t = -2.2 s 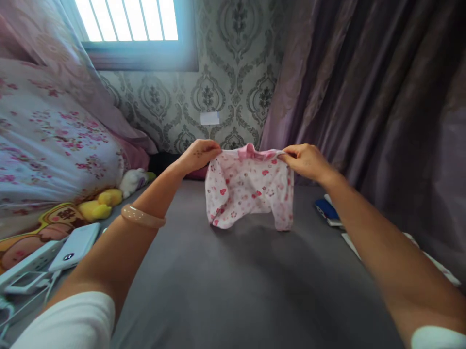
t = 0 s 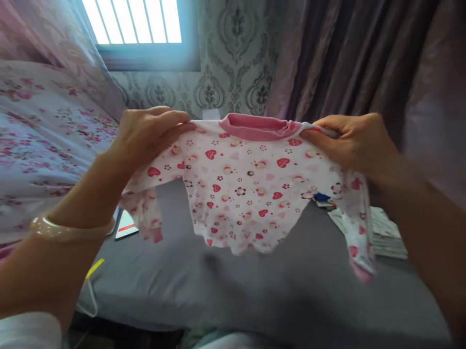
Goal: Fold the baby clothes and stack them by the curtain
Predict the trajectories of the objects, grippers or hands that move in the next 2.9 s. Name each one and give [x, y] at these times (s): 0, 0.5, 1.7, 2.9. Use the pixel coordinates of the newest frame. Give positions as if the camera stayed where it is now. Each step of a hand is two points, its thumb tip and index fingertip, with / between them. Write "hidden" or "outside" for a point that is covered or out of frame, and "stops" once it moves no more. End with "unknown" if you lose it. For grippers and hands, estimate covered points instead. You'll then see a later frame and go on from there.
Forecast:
pink and white patterned baby shirt: [248, 182] [238, 228] [233, 223] [232, 214]
left hand: [184, 128]/[188, 122] [215, 185]/[214, 187] [217, 186]/[214, 188] [258, 195]/[262, 197]
right hand: [308, 134]/[305, 136] [262, 187]/[265, 188] [251, 189]/[254, 191] [294, 216]/[292, 220]

